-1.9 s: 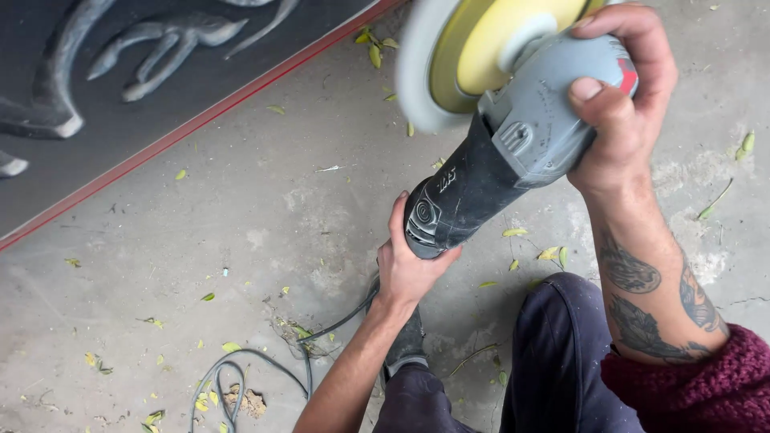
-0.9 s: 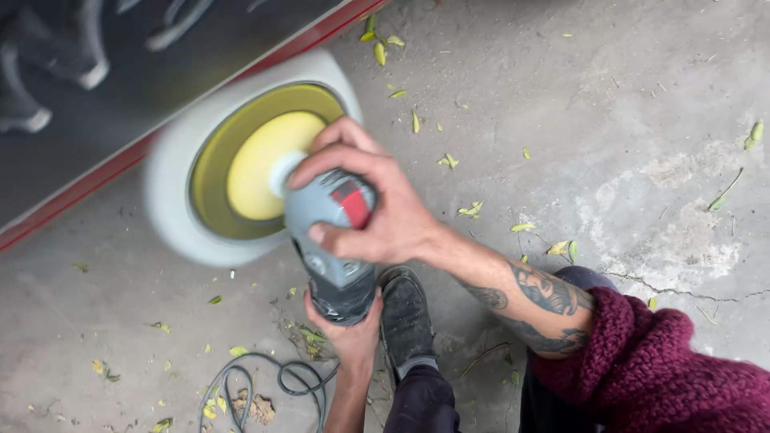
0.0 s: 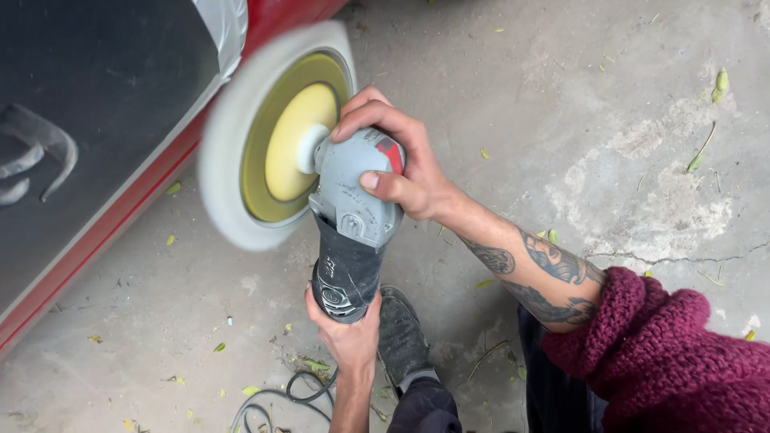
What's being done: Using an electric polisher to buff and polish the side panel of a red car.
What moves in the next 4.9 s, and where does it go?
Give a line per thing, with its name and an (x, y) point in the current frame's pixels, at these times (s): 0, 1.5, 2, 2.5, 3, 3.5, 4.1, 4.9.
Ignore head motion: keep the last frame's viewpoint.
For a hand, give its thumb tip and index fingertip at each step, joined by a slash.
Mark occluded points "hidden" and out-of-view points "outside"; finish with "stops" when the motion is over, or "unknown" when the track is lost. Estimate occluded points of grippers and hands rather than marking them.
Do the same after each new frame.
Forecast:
electric polisher with round yellow and white pad: (343, 202) (376, 165) (418, 45) (398, 76) (395, 154) hidden (375, 164) (385, 165)
left hand: (376, 292)/(304, 288) (387, 287)/(310, 273) (416, 290)/(294, 301) (434, 289)/(313, 302) (428, 290)/(345, 277) (408, 276)/(190, 306) (420, 289)/(335, 280) (411, 294)/(327, 281)
right hand: (369, 186)/(344, 143) (436, 136)/(394, 93) unknown

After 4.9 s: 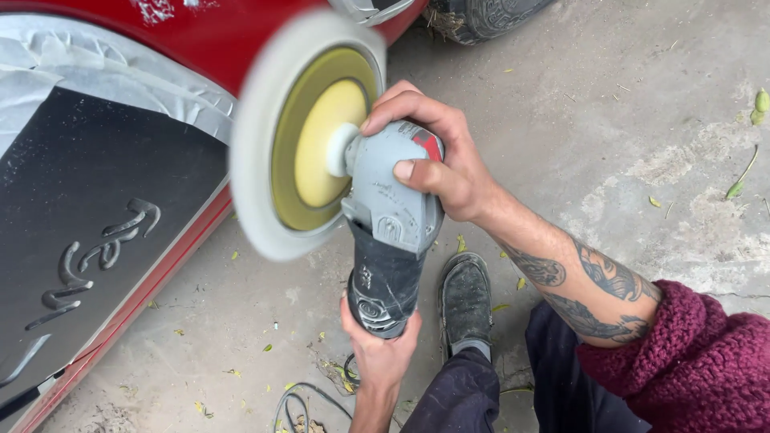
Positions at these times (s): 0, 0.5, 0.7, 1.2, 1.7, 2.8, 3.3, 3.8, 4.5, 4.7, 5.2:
electric polisher with round yellow and white pad: (373, 207) (348, 240) (349, 245) (358, 218) (341, 239) (355, 238) (290, 209) (374, 217) (319, 166) (373, 203) (369, 208)
left hand: (414, 312)/(340, 297) (399, 331)/(327, 327) (398, 340)/(328, 334) (417, 314)/(336, 313) (408, 330)/(325, 334) (419, 345)/(335, 330) (412, 315)/(311, 294) (432, 331)/(350, 304) (417, 291)/(315, 268) (432, 308)/(350, 283) (423, 314)/(343, 287)
right hand: (407, 176)/(374, 139) (363, 217)/(330, 184) (362, 218)/(332, 191) (387, 203)/(339, 154) (354, 239)/(305, 191) (375, 216)/(323, 181) (298, 245)/(228, 131) (390, 191)/(350, 151) (399, 137)/outside (399, 171)/(355, 124) (403, 168)/(356, 124)

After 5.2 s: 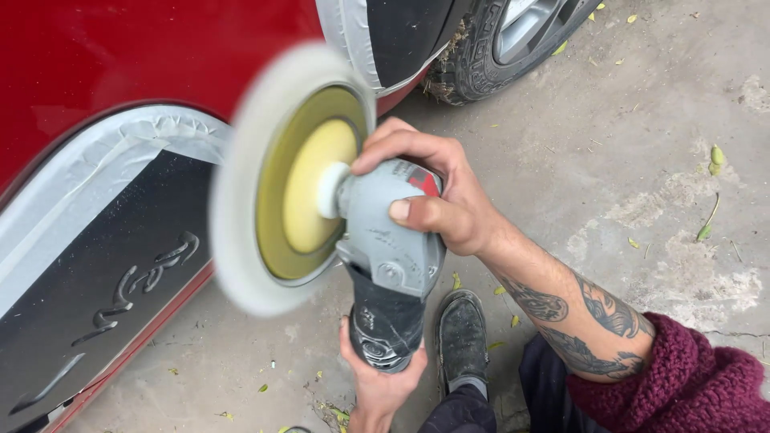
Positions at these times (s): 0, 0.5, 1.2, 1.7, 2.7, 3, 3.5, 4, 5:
electric polisher with round yellow and white pad: (373, 243) (361, 235) (660, 354) hidden hidden outside (161, 287) hidden hidden
left hand: (421, 347)/(345, 319) (422, 335)/(341, 312) outside/(460, 366) unknown
right hand: (405, 210)/(367, 173) (396, 212)/(350, 164) outside unknown

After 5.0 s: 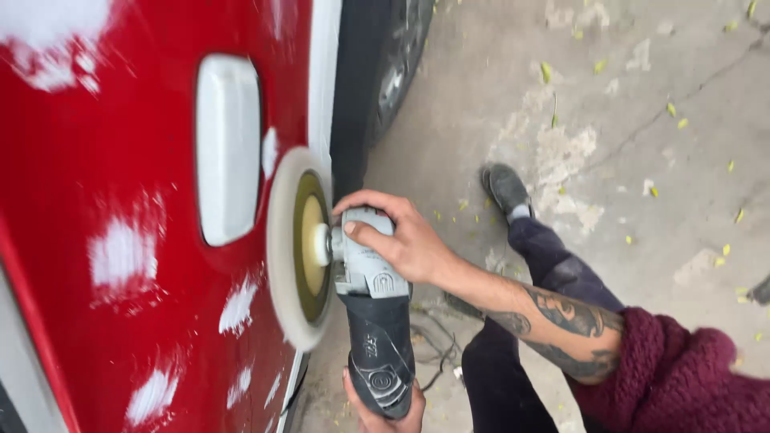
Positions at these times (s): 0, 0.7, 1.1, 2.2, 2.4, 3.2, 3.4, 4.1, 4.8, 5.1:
electric polisher with round yellow and white pad: (361, 283) (386, 39) (358, 258) (381, 34) (371, 87) (369, 300) (381, 297) (435, 269) (401, 296) (413, 278)
left hand: (412, 377)/(341, 368) (438, 262)/(326, 222) (413, 377)/(327, 359) (445, 252)/(333, 216) (434, 279)/(326, 250) (409, 381)/(349, 367) (423, 373)/(368, 359) (496, 327)/(447, 331) (470, 325)/(427, 339) (465, 319)/(415, 324)
right hand: (350, 228)/(338, 214) outside (352, 192)/(338, 183) outside outside (358, 261)/(348, 253) (366, 260)/(356, 255) (405, 239)/(402, 229) (365, 284)/(363, 278) (374, 246)/(370, 241)

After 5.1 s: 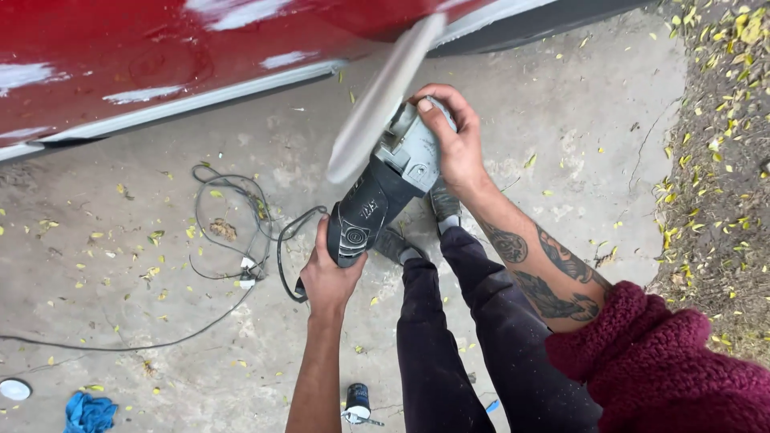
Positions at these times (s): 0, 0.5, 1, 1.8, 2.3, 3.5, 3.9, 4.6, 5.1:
electric polisher with round yellow and white pad: (387, 171) (381, 157) (260, 178) (59, 238) (257, 174) (109, 174) (305, 127) (187, 159) (194, 162)
left hand: (362, 249)/(319, 211) (311, 247)/(276, 193) (143, 275)/(115, 202) outside (150, 265)/(122, 193) (44, 272)/outside (221, 233)/(181, 161) (133, 261)/(82, 202) (118, 262)/(67, 197)
right hand: (421, 102)/(417, 94) (447, 104)/(424, 97) (328, 123)/(305, 112) (143, 177)/(137, 168) (325, 128)/(312, 128) (175, 140)/(181, 133) (380, 77)/(376, 78) (259, 114)/(256, 108) (247, 117)/(247, 113)

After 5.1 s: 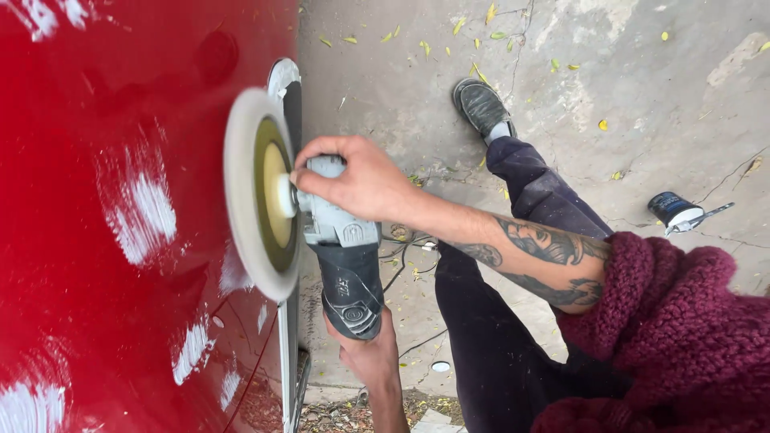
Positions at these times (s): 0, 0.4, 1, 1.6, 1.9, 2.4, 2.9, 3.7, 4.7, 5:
electric polisher with round yellow and white pad: (330, 229) (336, 86) (333, 259) (335, 185) (333, 207) (323, 334) (330, 234) (327, 353) (336, 224) (332, 298)
left hand: (381, 309)/(324, 306) (395, 225)/(324, 216) (376, 336)/(320, 333) (374, 289)/(313, 278) (370, 308)/(309, 297) (356, 393)/(307, 395) (360, 319)/(303, 311) (364, 407)/(318, 407) (377, 306)/(313, 296) (370, 357)/(320, 354)
right hand: (298, 180)/(299, 174) outside (309, 215)/(304, 210) (312, 129)/(305, 130) (311, 154)/(305, 155) (304, 305)/(301, 299) (307, 184)/(301, 185) (305, 334)/(302, 330) (301, 170)/(303, 166) (307, 276)/(301, 269)

